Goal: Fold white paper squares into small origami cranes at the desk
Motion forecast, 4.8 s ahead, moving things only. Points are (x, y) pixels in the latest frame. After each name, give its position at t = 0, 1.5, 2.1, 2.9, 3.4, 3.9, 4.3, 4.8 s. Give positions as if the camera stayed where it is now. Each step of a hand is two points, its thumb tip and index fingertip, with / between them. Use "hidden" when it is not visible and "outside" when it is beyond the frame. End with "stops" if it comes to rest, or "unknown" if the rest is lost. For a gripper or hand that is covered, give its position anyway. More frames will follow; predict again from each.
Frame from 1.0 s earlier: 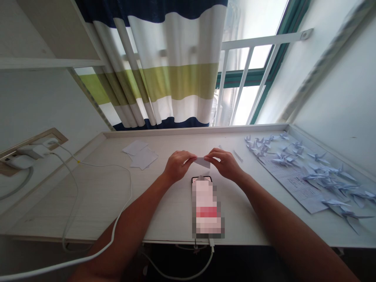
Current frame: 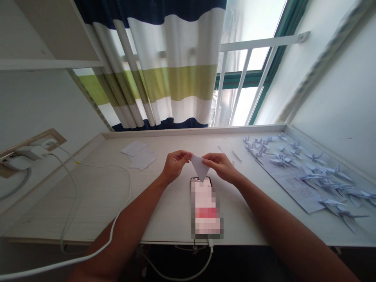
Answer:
white paper sheet: (200, 166) (196, 171) (201, 166) (198, 157) (196, 163) (199, 166) (201, 164) (204, 167)
left hand: (193, 154)/(194, 155) (199, 160)/(197, 160) (206, 178)/(204, 154) (190, 151)/(188, 148) (195, 153)/(194, 153) (194, 152)/(193, 152) (192, 154)/(192, 151) (194, 156)/(194, 157)
right hand: (202, 161)/(199, 162) (201, 160)/(201, 159) (206, 151)/(206, 153) (206, 152)/(207, 154) (203, 156)/(201, 155) (205, 155)/(205, 158) (208, 152)/(205, 152) (208, 154)/(204, 157)

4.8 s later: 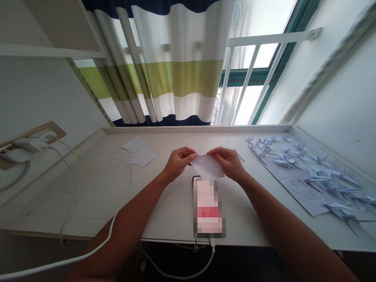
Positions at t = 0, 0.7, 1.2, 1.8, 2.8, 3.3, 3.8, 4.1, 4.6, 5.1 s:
white paper sheet: (207, 166) (208, 171) (207, 168) (203, 164) (198, 162) (205, 169) (196, 163) (198, 175) (209, 161) (213, 180)
left hand: (198, 154)/(197, 155) (204, 160)/(204, 158) (202, 158)/(200, 160) (198, 155)/(196, 157) (193, 151)/(193, 154) (202, 160)/(201, 160) (196, 150)/(195, 153) (202, 159)/(201, 161) (200, 155)/(195, 156) (204, 164)/(202, 166)
right hand: (211, 153)/(207, 155) (205, 158)/(205, 159) (210, 155)/(208, 158) (216, 149)/(214, 149) (219, 146)/(218, 149) (207, 156)/(204, 157) (205, 154)/(204, 157) (201, 160)/(201, 161) (210, 149)/(210, 154) (202, 165)/(203, 170)

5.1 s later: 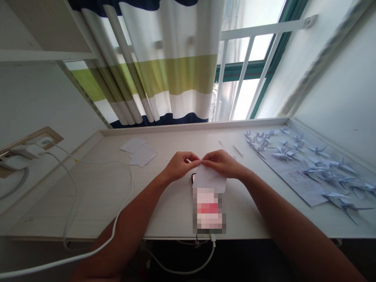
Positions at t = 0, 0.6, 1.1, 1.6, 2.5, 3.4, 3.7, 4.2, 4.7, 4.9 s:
white paper sheet: (211, 176) (213, 179) (205, 166) (201, 163) (198, 158) (193, 154) (203, 162) (209, 161) (213, 163) (215, 166)
left hand: (202, 161)/(200, 163) (201, 164)/(200, 167) (198, 162)/(195, 159) (196, 157)/(196, 154) (194, 151)/(193, 149) (190, 147)/(188, 147) (200, 154)/(200, 153) (204, 150)/(204, 152) (206, 160)/(205, 149) (206, 160)/(206, 151)
right hand: (200, 162)/(201, 167) (202, 166)/(202, 171) (205, 154)/(204, 155) (205, 153)/(201, 150) (206, 149)/(204, 148) (217, 141)/(216, 141) (203, 150)/(202, 153) (208, 150)/(205, 149) (207, 152)/(208, 151) (208, 153)/(207, 157)

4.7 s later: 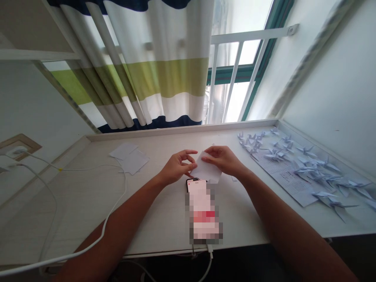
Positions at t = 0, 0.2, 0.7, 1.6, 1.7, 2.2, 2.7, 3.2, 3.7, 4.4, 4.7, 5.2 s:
white paper sheet: (207, 168) (209, 171) (210, 181) (214, 190) (213, 190) (211, 191) (213, 194) (212, 190) stops
left hand: (200, 166)/(199, 153) (200, 165)/(200, 156) (200, 170)/(198, 169) (201, 175)/(197, 174) (201, 174)/(197, 174) (200, 171)/(198, 172) (202, 177)/(198, 178) (201, 173)/(198, 174) (202, 176)/(199, 178) stops
right hand: (201, 156)/(202, 156) (202, 158)/(201, 161) (200, 170)/(199, 173) (198, 174)/(199, 179) (199, 173)/(200, 178) (200, 175)/(201, 177) (200, 178)/(202, 182) (201, 175)/(202, 178) stops

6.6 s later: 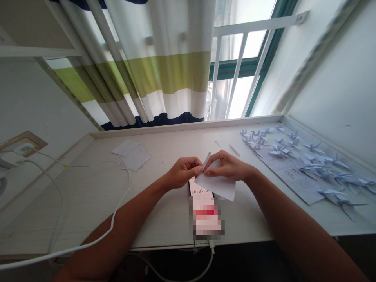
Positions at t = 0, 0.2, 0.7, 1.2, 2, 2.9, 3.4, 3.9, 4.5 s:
white paper sheet: (217, 181) (217, 180) (218, 178) (218, 166) (209, 139) (210, 145) (212, 144) (220, 141) (204, 148)
narrow white paper strip: (206, 161) (205, 159) (208, 159) (205, 155) (190, 144) (189, 143) (195, 142) (188, 141) hidden
left hand: (205, 169)/(200, 172) (204, 167)/(200, 171) (203, 170)/(200, 173) (202, 164)/(199, 168) (196, 153)/(197, 155) (193, 151)/(193, 155) (195, 153)/(194, 156) (188, 148)/(188, 152) (196, 152)/(196, 155)
right hand: (204, 173)/(204, 173) (204, 171)/(203, 171) (206, 169)/(205, 169) (218, 150)/(208, 154) (198, 150)/(198, 154) (195, 151)/(196, 152) (196, 150)/(198, 151) (202, 146)/(201, 147) (192, 156)/(194, 158)

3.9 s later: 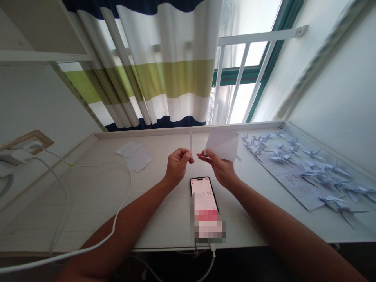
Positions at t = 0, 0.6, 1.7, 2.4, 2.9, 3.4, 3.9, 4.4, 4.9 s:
white paper sheet: (222, 146) (207, 151) (199, 155) (199, 158) (199, 158) (200, 152) (200, 152) (201, 162) (203, 156)
left hand: (191, 152)/(191, 155) (199, 156)/(198, 158) (191, 151)/(191, 147) (189, 148)/(191, 146) (195, 153)/(191, 149) (196, 153)/(196, 157) (191, 152)/(193, 149) (196, 160)/(188, 157) (201, 160)/(199, 163)
right hand: (205, 150)/(203, 151) (195, 159)/(196, 161) (210, 149)/(208, 148) (198, 164)/(194, 152) (207, 149)/(207, 157) (209, 147)/(214, 151) (211, 150)/(209, 149) (209, 153)/(207, 153) (204, 155)/(203, 154)

